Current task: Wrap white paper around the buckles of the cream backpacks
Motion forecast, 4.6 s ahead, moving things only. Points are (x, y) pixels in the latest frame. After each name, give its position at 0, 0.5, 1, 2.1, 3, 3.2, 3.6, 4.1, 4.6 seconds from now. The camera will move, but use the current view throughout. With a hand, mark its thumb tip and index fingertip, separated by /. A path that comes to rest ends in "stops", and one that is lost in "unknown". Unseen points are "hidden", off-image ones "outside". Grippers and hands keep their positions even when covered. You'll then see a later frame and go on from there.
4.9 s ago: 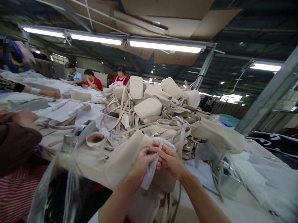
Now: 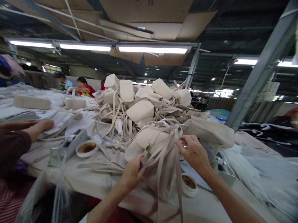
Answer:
cream backpack: (154, 155) (154, 157) (155, 158) (137, 157) (130, 158) (130, 157) (130, 157) (132, 158) (135, 157)
left hand: (144, 170)/(146, 159) outside/(175, 210) (144, 137)/(146, 128) (135, 121)/(135, 122) (136, 122)/(135, 122) (136, 122)/(135, 122) (135, 123)/(135, 122) (135, 123)/(135, 123) (139, 123)/(141, 118)
right hand: (177, 141)/(179, 141) (165, 127)/(163, 124) (158, 129)/(156, 125) (185, 136)/(179, 133) (192, 150)/(194, 150) (193, 150)/(196, 149) (184, 150)/(185, 148) (184, 147)/(185, 147) (197, 127)/(193, 128)

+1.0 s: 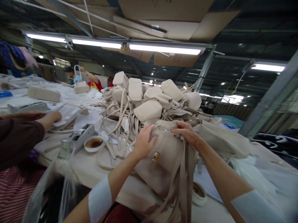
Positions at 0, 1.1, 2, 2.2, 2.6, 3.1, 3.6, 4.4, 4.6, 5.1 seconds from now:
cream backpack: (161, 160) (142, 156) (136, 157) (136, 157) (136, 157) (137, 158) (140, 157) (142, 158) (140, 157) (140, 159)
left hand: (156, 138)/(158, 129) (147, 121)/(146, 122) (147, 122)/(145, 121) (147, 122)/(145, 122) (146, 122)/(145, 122) (146, 123)/(145, 122) (151, 124)/(153, 118) (148, 124)/(146, 126) (148, 123)/(146, 126) (150, 124)/(147, 125)
right hand: (171, 131)/(168, 126) (198, 141)/(191, 137) (201, 156)/(203, 156) (202, 156)/(205, 155) (191, 155)/(193, 153) (192, 152)/(192, 152) (209, 133)/(204, 133) (144, 157)/(145, 149) (143, 150)/(147, 145) (144, 138)/(143, 138)

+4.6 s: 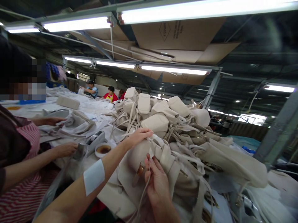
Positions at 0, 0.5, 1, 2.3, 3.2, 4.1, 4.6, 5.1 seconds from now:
cream backpack: (145, 168) (145, 171) (147, 177) (148, 171) (150, 175) (149, 176) (152, 168) (153, 176)
left hand: (154, 134)/(153, 137) (157, 135)/(154, 136) (146, 147)/(148, 149) (154, 143)/(151, 143) (161, 144)/(157, 144) (149, 154)/(147, 152) (150, 150)/(150, 151) (149, 155)/(148, 157)
right hand: (149, 157)/(152, 155) (150, 147)/(149, 148) (146, 157)/(143, 155) (164, 154)/(163, 157) (157, 155)/(154, 157) unknown

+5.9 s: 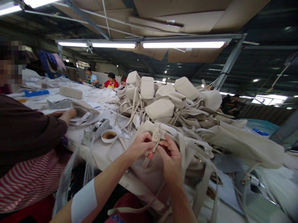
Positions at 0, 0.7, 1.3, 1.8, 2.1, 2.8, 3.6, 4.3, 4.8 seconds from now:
cream backpack: (154, 166) (156, 166) (159, 161) (165, 153) (161, 156) (160, 152) (150, 168) (149, 159) (148, 162)
white wrapping paper: hidden hidden hidden hidden hidden hidden (143, 166) (142, 148) (142, 151)
left hand: (158, 145)/(152, 143) (154, 140)/(149, 140) (156, 136)/(153, 135) (160, 133)/(158, 136) (156, 140)/(157, 138) (150, 141)/(149, 140) (144, 141)/(140, 141) (142, 146)/(137, 149) (137, 148)/(135, 153)
right hand: (159, 145)/(163, 135) (157, 148)/(162, 143) (152, 161)/(154, 163) (155, 174)/(151, 173) (227, 177)/(222, 176) unknown

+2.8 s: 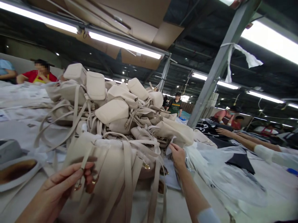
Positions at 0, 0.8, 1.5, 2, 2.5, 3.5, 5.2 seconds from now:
cream backpack: (102, 180) outside (74, 212) (75, 216) outside (77, 212) (78, 208)
white wrapping paper: hidden outside (60, 195) (65, 198) (60, 210) (64, 210) (63, 203)
left hand: (83, 170)/(89, 165) (51, 192)/(51, 188) (60, 191)/(48, 203) (50, 199)/(44, 213) (19, 219)/(50, 191) (57, 186)/(73, 182) (54, 208)/(70, 188)

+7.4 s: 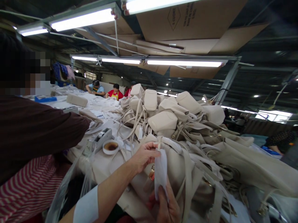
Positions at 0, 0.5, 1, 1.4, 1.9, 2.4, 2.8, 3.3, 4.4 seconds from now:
cream backpack: (163, 173) (166, 173) (164, 173) (160, 176) (159, 174) (160, 176) (162, 176) (162, 158) (159, 180)
white wrapping paper: (161, 170) (159, 165) (157, 165) (154, 168) (153, 167) (149, 166) (158, 169) (153, 157) (150, 162)
left hand: (164, 156)/(161, 150) (161, 150)/(156, 149) (157, 160)/(158, 153) (157, 156)/(155, 151) (159, 155)/(155, 153) (159, 153)/(153, 154) (161, 154)/(156, 157) (156, 147)/(153, 146) (159, 148)/(155, 150)
right hand: (161, 185)/(159, 174) (157, 187)/(154, 173) (153, 183)/(152, 167) (163, 157)/(163, 156) (161, 148)/(161, 156) (163, 149)/(158, 148) (160, 145)/(156, 149) (160, 145)/(157, 146) (157, 148)/(156, 150)

